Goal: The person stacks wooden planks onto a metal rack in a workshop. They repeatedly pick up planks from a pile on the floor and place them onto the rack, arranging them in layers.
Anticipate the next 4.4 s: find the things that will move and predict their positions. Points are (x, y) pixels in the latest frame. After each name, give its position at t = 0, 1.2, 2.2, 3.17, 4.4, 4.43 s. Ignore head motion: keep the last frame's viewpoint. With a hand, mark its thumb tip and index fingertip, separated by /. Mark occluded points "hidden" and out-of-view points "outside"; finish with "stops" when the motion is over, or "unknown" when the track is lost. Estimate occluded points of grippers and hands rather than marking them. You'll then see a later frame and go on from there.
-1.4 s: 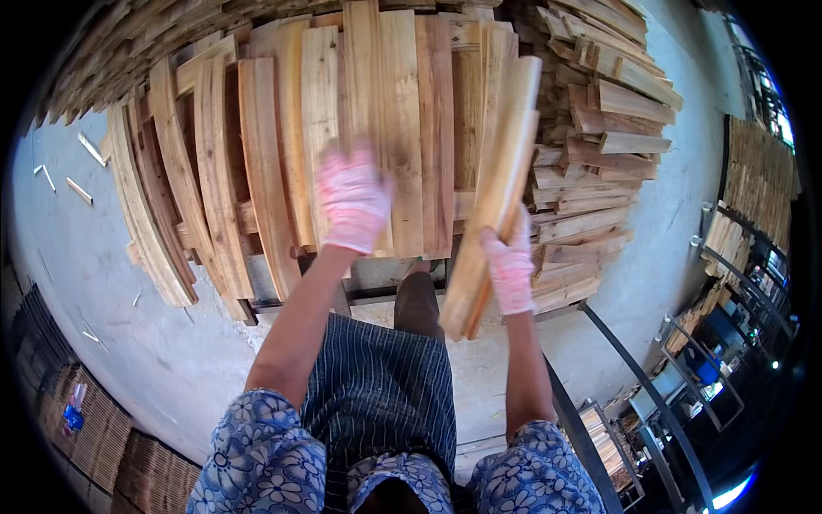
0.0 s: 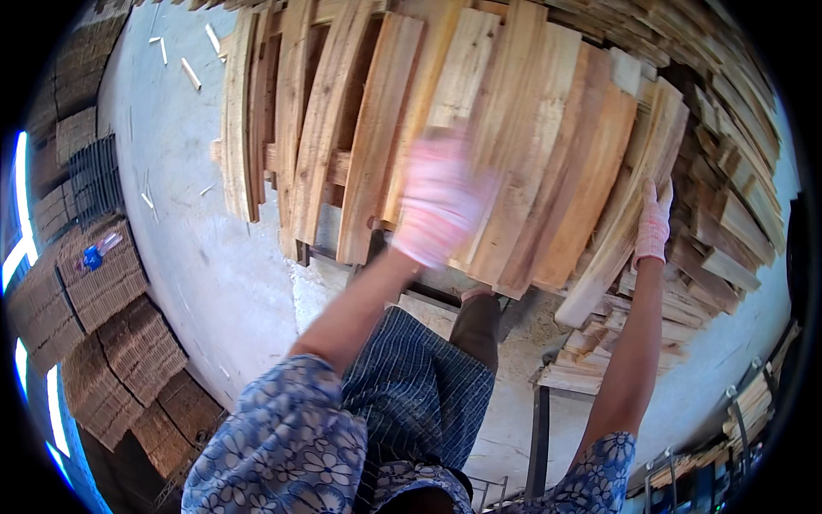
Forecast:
small bunch of pale and orange planks: (625, 206) (575, 189) stops
orange-yellow plank: (421, 109) (363, 136) (207, 133) (225, 106) stops
bunch of narrow tan slats: (326, 122) (326, 122) (290, 117) (540, 64) (515, 46) (511, 49)
bunch of narrow light-brown slats: (290, 122) (290, 122) (290, 122) (297, 105) (438, 282) (434, 291)
left hand: (490, 178)/(465, 134) (393, 177)/(383, 129) (236, 124)/(220, 102) (314, 113)/(276, 98) (433, 285)/(452, 274) (432, 292)/(451, 281)
right hand: (650, 180)/(666, 176) (482, 144)/(517, 128) (292, 100)/(320, 51) (546, 86)/(512, 51) (523, 62)/(485, 33) (520, 66)/(482, 38)

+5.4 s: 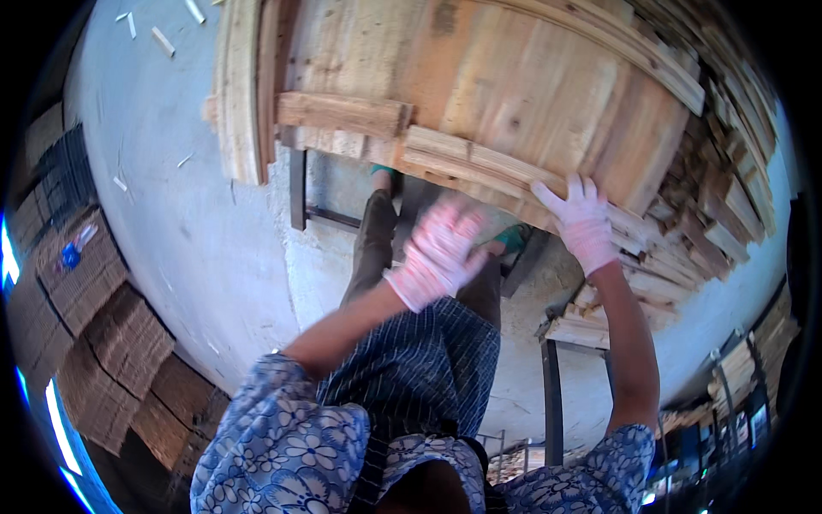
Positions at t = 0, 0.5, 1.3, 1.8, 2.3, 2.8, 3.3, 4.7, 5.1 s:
bunch of narrow light-brown slats: (520, 180) (560, 196) (516, 144) (516, 144) (516, 144) (516, 144) (516, 144) hidden hidden
armful of mixed planks: hidden (667, 318) (651, 296) (650, 300) (628, 314) (617, 322) (572, 392) (487, 115) (279, 48)
pinkish-tan planks: hidden hidden hidden hidden hidden hidden hidden (426, 52) (350, 25)
cream-coloured plank: hidden hidden (654, 287) (660, 299) (630, 303) (623, 312) (586, 400) (405, 61) (298, 47)
dark brown plank: hidden hidden (626, 296) (631, 295) (610, 299) (592, 308) hidden hidden hidden
left hand: (477, 246)/(481, 208) (410, 164)/(450, 128) (617, 265)/(602, 220) (613, 285)/(604, 242) (571, 298)/(564, 251) (583, 287)/(573, 271) (520, 365)/(523, 309) (417, 137)/(387, 82) (340, 128)/(329, 91)
right hand: (558, 203)/(530, 180) (539, 215)/(541, 188) (619, 283)/(608, 309) (616, 291)/(598, 305) (587, 301)/(575, 304) (566, 322)/(558, 304) (505, 380)/(498, 352) (558, 194)/(606, 188) (353, 34)/outside

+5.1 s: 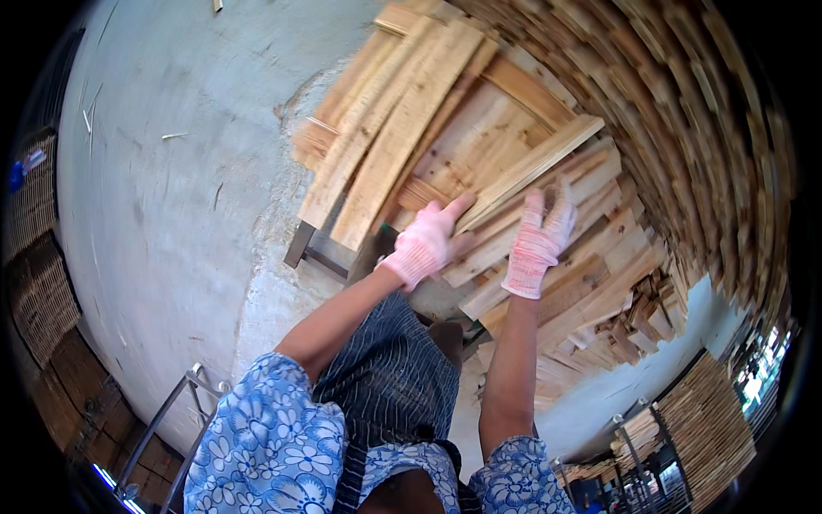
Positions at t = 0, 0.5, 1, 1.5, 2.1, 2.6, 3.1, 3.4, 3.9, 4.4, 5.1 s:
orange-yellow plank: (366, 116) (376, 99) (357, 66) (351, 84) (351, 84) (352, 83) (342, 92) (352, 82) (357, 67) stops
armful of mixed planks: (546, 225) (491, 166) (491, 166) (491, 166) (491, 166) (491, 166) (491, 166) (491, 166) (491, 166) hidden hidden
brown plank with a reddish knot: hidden (429, 136) (429, 136) (429, 136) (425, 139) (463, 153) (444, 146) (436, 137) (425, 122) stops
pinkish-tan planks: (520, 173) (492, 190) (492, 190) (492, 190) (492, 190) (492, 190) (492, 190) (492, 190) (492, 190) (475, 185) (451, 142)
cream-coloured plank: (541, 220) (484, 156) (484, 156) (484, 156) (484, 156) (484, 156) (484, 156) (484, 156) (538, 188) (542, 211) (493, 159)
left hand: (467, 242)/(459, 197) (374, 160)/(379, 121) (355, 114)/(356, 70) (417, 139)/(409, 101) (382, 108)/(384, 73) (360, 83)/(346, 51) (412, 113)/(415, 85) (359, 59)/(348, 61) (370, 73)/(360, 50) (499, 180)/(490, 142) (456, 164)/(459, 130)
right hand: (531, 194)/(557, 177) (498, 98)/(516, 62) (501, 96)/(513, 67) (502, 84)/(516, 55) (417, 116)/(471, 106) (461, 131)/(506, 112) (458, 116)/(490, 107) (450, 111)/(480, 102) (527, 193)/(565, 193) (509, 207)/(551, 212) (466, 180)/(511, 170)

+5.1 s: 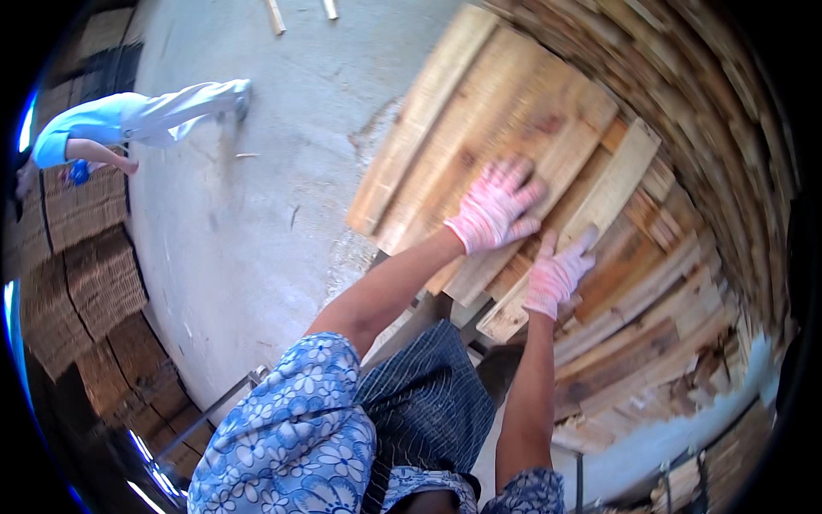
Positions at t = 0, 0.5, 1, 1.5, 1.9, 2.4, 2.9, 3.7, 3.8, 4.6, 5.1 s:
pinkish-tan planks: (533, 199) (548, 211) stops
cream-coloured plank: (575, 231) (607, 254) (595, 244) (576, 241) stops
narrow knotty plank: (623, 306) (623, 306) (623, 306) (623, 306) (630, 300) (597, 255) (602, 267) stops
wide plank with dark knots and a pale end: (629, 334) (629, 334) (629, 334) (640, 349) (640, 345) (646, 332) (618, 277) (610, 284) stops
orange knotty plank: hidden hidden hidden (674, 317) (674, 317) (674, 317) (674, 317) (630, 296) (621, 311) stops
dark brown plank: hidden hidden hidden hidden hidden hidden hidden (614, 321) (626, 316) (644, 311) (644, 311)
bunch of long tan slats: hidden hidden hidden (684, 367) (684, 367) (684, 367) (684, 367) (684, 367) (684, 367) (646, 363) (665, 382)
bunch of thin pale slats: hidden hidden hidden hidden (667, 380) (667, 380) (667, 380) (667, 380) (667, 380) (657, 376) (635, 372)
left hand: (537, 221)/(541, 182) (455, 95)/(426, 71) (459, 74)/(426, 79) (598, 279)/(605, 243) (637, 299)/(632, 244) (594, 253)/(617, 212) (587, 254)/(604, 221) (585, 249)/(600, 219) (584, 249)/(600, 219) (623, 310)/(639, 281) (640, 366)/(652, 316)
right hand: (547, 234)/(593, 225) (591, 248)/(621, 244) (569, 243)/(588, 227) (635, 351)/(659, 366) (615, 336)/(640, 355) (619, 329)/(645, 325) (577, 279)/(625, 278) (613, 284)/(653, 276) (623, 286)/(660, 281) (655, 366)/(657, 375) (642, 357)/(650, 371)

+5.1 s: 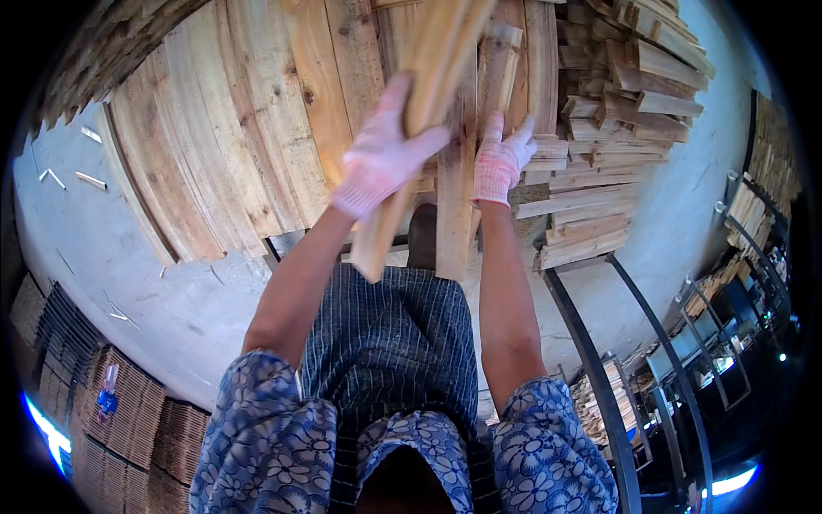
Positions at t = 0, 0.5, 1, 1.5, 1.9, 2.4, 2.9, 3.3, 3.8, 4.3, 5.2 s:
bunch of long tan slats: (414, 122) (222, 141) (195, 155) (242, 287) (237, 251) (237, 254) (189, 262) (223, 225) (194, 224) stops
bunch of thin pale slats: (478, 141) (487, 150) (359, 79) (134, 102) (140, 94) (141, 94) (142, 87) stops
left hand: (441, 134)/(397, 77) (263, 160)/(224, 137) (257, 148)/(214, 134) (270, 280)/(271, 274) (264, 242)/(269, 232) (256, 249)/(262, 240) (223, 265)/(230, 241) (220, 272)/(208, 249) (264, 241)/(250, 204) (525, 205)/(525, 180) (569, 231)/(575, 200)
right hand: (485, 119)/(531, 122) (477, 146)/(529, 135) (395, 123)/(404, 58) (171, 80)/(140, 73) (175, 82)/(144, 74) (170, 88)/(142, 79) (254, 272)/(225, 240) (253, 224)/(239, 221) (278, 242)/(267, 223) (548, 257)/(556, 256) (560, 256)/(548, 247)

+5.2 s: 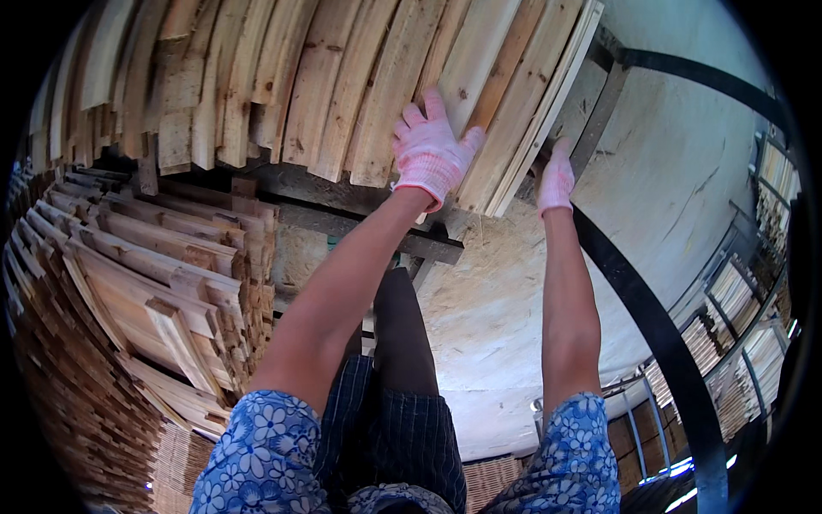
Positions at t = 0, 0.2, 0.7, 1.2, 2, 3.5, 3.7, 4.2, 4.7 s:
armful of pale planks: (514, 96) (499, 109) (486, 111) (455, 97) (405, 293) (207, 416) (198, 429) (202, 410) (198, 429)
pair of pale and yellow planks: hidden hidden hidden hidden hidden (184, 389) (162, 367) (149, 333) (137, 289)
whitish plank: hidden hidden hidden hidden hidden (205, 401) (205, 401) (203, 395) (181, 394)
left hand: (476, 135)/(424, 92) (470, 133)/(416, 88) (471, 129)/(416, 73) (446, 110)/(388, 65) (388, 389)/(346, 305) (231, 422)/(229, 427) (225, 426)/(213, 431) (223, 393)/(207, 404) (201, 401)/(194, 397)
right hand: (560, 141)/(541, 142) (549, 129)/(533, 132) (533, 112)/(506, 105) (514, 90)/(467, 86) (457, 286)/(429, 271) (217, 423)/(206, 380) (199, 404)/(183, 360) (189, 355)/(143, 326) (175, 315)/(129, 278)

